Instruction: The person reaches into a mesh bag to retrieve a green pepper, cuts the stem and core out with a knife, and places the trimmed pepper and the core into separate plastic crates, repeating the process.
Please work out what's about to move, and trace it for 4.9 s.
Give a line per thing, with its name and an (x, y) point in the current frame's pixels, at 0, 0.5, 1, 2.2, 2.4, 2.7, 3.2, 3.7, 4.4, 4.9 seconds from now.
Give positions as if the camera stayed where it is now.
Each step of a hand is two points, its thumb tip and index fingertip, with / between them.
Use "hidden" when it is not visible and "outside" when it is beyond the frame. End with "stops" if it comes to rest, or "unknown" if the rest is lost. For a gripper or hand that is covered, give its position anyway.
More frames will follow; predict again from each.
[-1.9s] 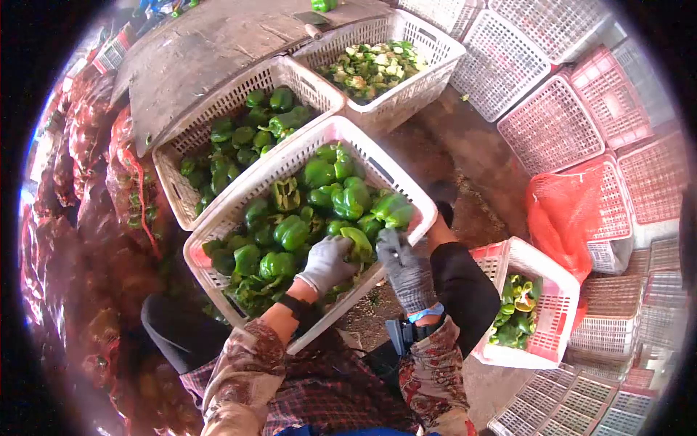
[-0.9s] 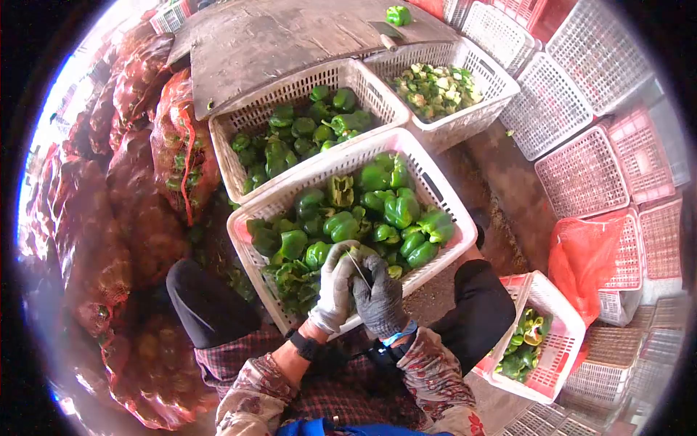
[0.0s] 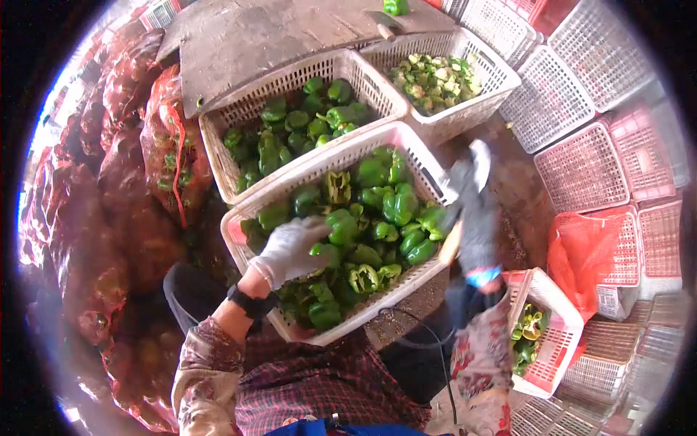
curved paring knife: (478, 169) (349, 282) (381, 299) (391, 254) (383, 261) (381, 254) (424, 242) (484, 246) (427, 274) (406, 288)
green bell pepper with stem: (323, 254) (325, 263) (290, 269) (365, 266) (357, 260) (359, 261) (406, 232) (418, 243) hidden hidden
round green bell pepper: hidden hidden hidden hidden hidden hidden hidden hidden (231, 299) (190, 292)
left hand: (322, 254)/(324, 228) (303, 254)/(318, 243) (259, 264)/(283, 255) (319, 245)/(320, 230) (347, 282)/(340, 259) (356, 286)/(352, 259) (302, 243)/(302, 235) (414, 92)/(424, 92) (216, 349)/(209, 342) (245, 290)/(242, 270)
right hand: (465, 179)/(458, 166) (363, 298)/(366, 296) (377, 308)/(375, 302) (376, 265)/(369, 252) (359, 273)/(382, 242) (370, 263)/(366, 246) (388, 250)/(405, 228) (465, 244)/(457, 243) (422, 296)/(422, 287) (400, 310)/(400, 312)

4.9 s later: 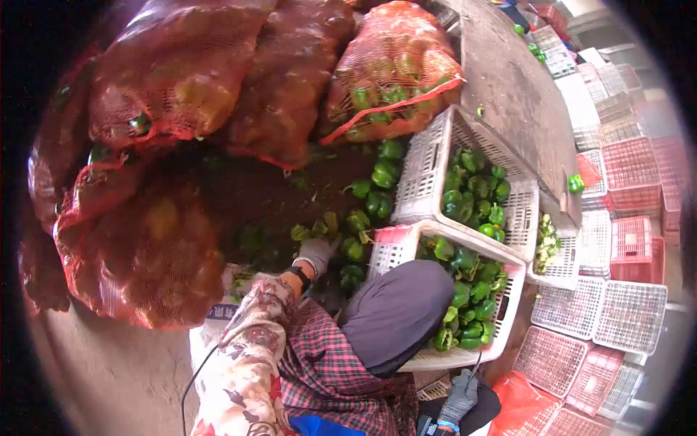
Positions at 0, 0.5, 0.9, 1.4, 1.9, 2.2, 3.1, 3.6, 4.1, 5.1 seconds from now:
curved paring knife: (477, 365) (496, 320) (528, 323) (481, 333) (525, 355) (599, 318) (368, 223) (378, 214) (365, 208) (469, 291)
round green bell pepper: (340, 245) (404, 214) (516, 342) (468, 353) (443, 320) hidden hidden hidden hidden hidden
glossy green bell pepper: hidden hidden hidden hidden hidden hidden hidden hidden (347, 203) (465, 268)
left hand: (325, 255)/(338, 237) (393, 250)/(408, 196) (486, 353)/(536, 303) (458, 367)/(482, 344) (448, 325)/(444, 299) (448, 332)/(458, 302) (350, 184)/(342, 164) (360, 191)/(358, 190) (348, 182)/(350, 183) (458, 255)/(460, 264)
right hand: (465, 375)/(459, 375) (482, 335)/(480, 325) (503, 349)/(510, 326) (468, 346)/(458, 339) (515, 357)/(502, 352) (593, 299)/(583, 296) (352, 235)/(360, 224) (359, 215)/(370, 205) (354, 208)/(369, 199) (454, 300)/(464, 286)

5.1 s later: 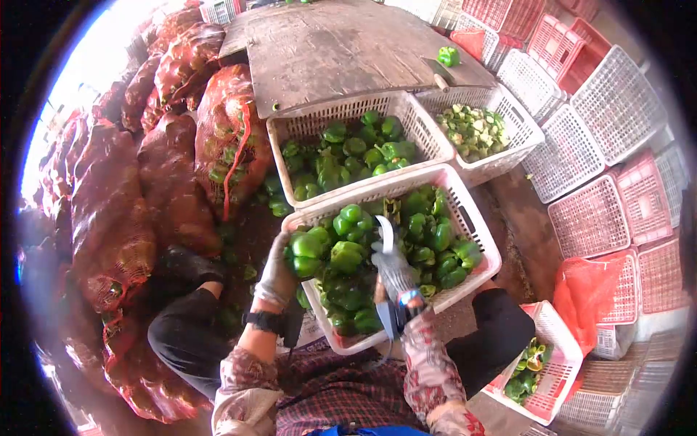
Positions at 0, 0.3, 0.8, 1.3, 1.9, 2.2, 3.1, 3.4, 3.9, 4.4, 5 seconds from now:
curved paring knife: (387, 237) (428, 278) (469, 278) (457, 275) (416, 293) (404, 297) (428, 278) (433, 296) (472, 255) (430, 273) (440, 280)
large lobed green bell pepper: (309, 251) (362, 262) (445, 272) (417, 273) (402, 277) (396, 281) (406, 288) (414, 302) (415, 258) (408, 272) (419, 266)
left hand: (283, 228)/(311, 229) (334, 244)/(356, 235) (442, 293)/(426, 241) (405, 270)/(413, 251) (406, 294)/(389, 260) (393, 292)/(380, 271) (417, 305)/(398, 265) (416, 317)/(415, 288) (423, 280)/(413, 238) (418, 278)/(400, 253) (424, 271)/(417, 250)
right hand: (375, 255)/(379, 235) (405, 291)/(412, 272) (451, 291)/(450, 283) (443, 287)/(450, 263) (409, 310)/(412, 314) (398, 314)/(406, 319) (396, 311)/(424, 263) (411, 317)/(421, 286) (441, 265)/(457, 250) (408, 285)/(420, 269) (417, 288)/(419, 281)

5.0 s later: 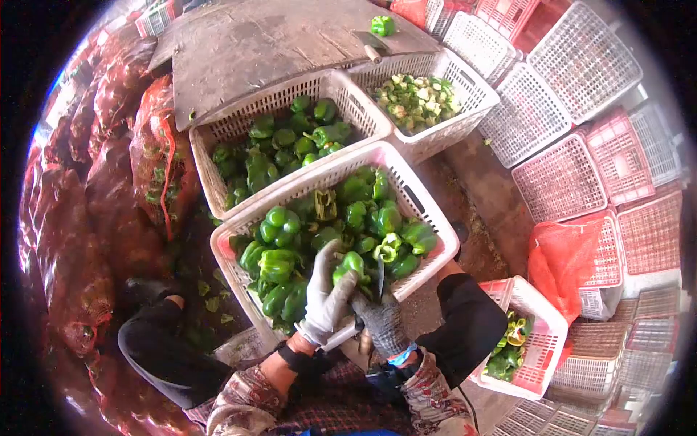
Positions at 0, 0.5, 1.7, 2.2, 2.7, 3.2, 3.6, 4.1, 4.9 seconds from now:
curved paring knife: (380, 280) (369, 277) hidden (379, 292) (319, 290) (305, 327) (290, 340) (298, 306) (373, 273)
glossy green bell pepper: (280, 227) (280, 227) hidden (255, 209) (291, 290) (269, 292) (273, 302) (298, 297) (353, 301)
left hand: (354, 277)/(345, 252) (350, 292)/(345, 265) (283, 237)/(273, 210) (241, 227)/(224, 206) (229, 325)/(247, 277) (267, 342)/(233, 295) (260, 353)/(226, 315) (274, 367)/(237, 309) (307, 297)/(334, 278)
right hand: (353, 294)/(356, 284) (344, 293)/(347, 271) (383, 216)/(394, 196) (374, 291)/(371, 276) (285, 336)/(310, 280) (307, 355)/(313, 351) (307, 373)/(306, 368) (285, 354)/(285, 295) (377, 320)/(361, 289)

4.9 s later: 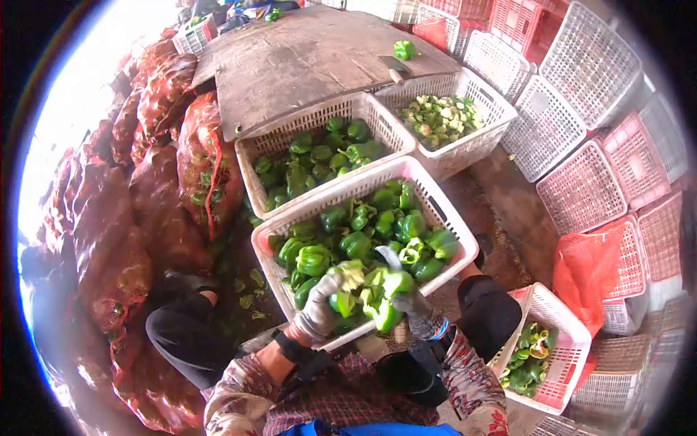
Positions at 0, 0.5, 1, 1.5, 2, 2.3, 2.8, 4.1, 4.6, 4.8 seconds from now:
curved paring knife: (390, 259) (418, 228) (375, 263) (362, 271) (469, 164) (402, 234) hidden (297, 303) (323, 248) (328, 257)
glossy green bell pepper: (376, 294) (406, 233) (386, 225) stops
bright green bell pepper: (313, 259) (313, 259) (313, 259) (313, 259) (313, 259) (313, 259) hidden (249, 267) (299, 260) (311, 274)
left hand: (331, 275)/(357, 265) (350, 275)/(333, 235) (355, 282)/(347, 252) (348, 254)/(366, 249) (308, 196)/(306, 188) (328, 272)/(324, 239) (311, 285)/(290, 242) (222, 272)/(223, 236) (268, 242)/(270, 219) unknown
right hand: (391, 300)/(380, 275) (395, 246)/(416, 222) (356, 279)/(366, 258) (363, 293)/(368, 269) (458, 177)/(455, 171) (410, 253)/(404, 246) (305, 269)/(309, 261) (288, 310)/(301, 313) (312, 266)/(313, 231) unknown

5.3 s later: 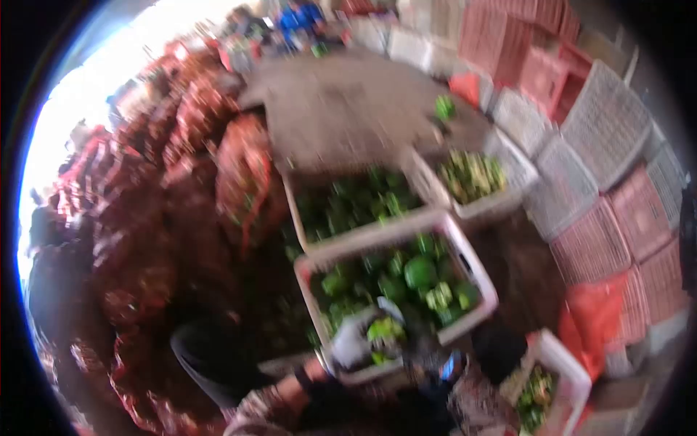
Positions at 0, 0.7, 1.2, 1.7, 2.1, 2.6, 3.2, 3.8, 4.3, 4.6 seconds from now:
curved paring knife: (392, 312) (419, 292) (468, 273) (445, 285) (443, 280) (454, 292) (465, 304) (415, 300) (509, 275) (516, 276)
bright green bell pepper: (384, 336) (413, 321) (413, 311) (429, 303) (427, 301) (440, 298) stops
long green bell pepper: (354, 325) (354, 325) (354, 325) (354, 325) (354, 325) (354, 325) (354, 325) (357, 307) (440, 222) hidden
left hand: (396, 342)/(395, 319) (420, 300)/(417, 296) (415, 289)/(418, 284) (436, 305)/(422, 295) (417, 289)/(419, 281) (417, 272)/(420, 272) (372, 299)/(360, 286) (352, 300)/(350, 286) (441, 235)/(435, 200) (465, 273)/(460, 259)
right hand: (379, 340)/(385, 301) (425, 309)/(423, 289) (453, 283)/(443, 284) (433, 294)/(433, 291) (437, 293)/(421, 300) (453, 298)/(461, 291) (466, 312)/(469, 308) (409, 310)/(406, 305) (496, 280)/(501, 268) (502, 282)/(511, 269)

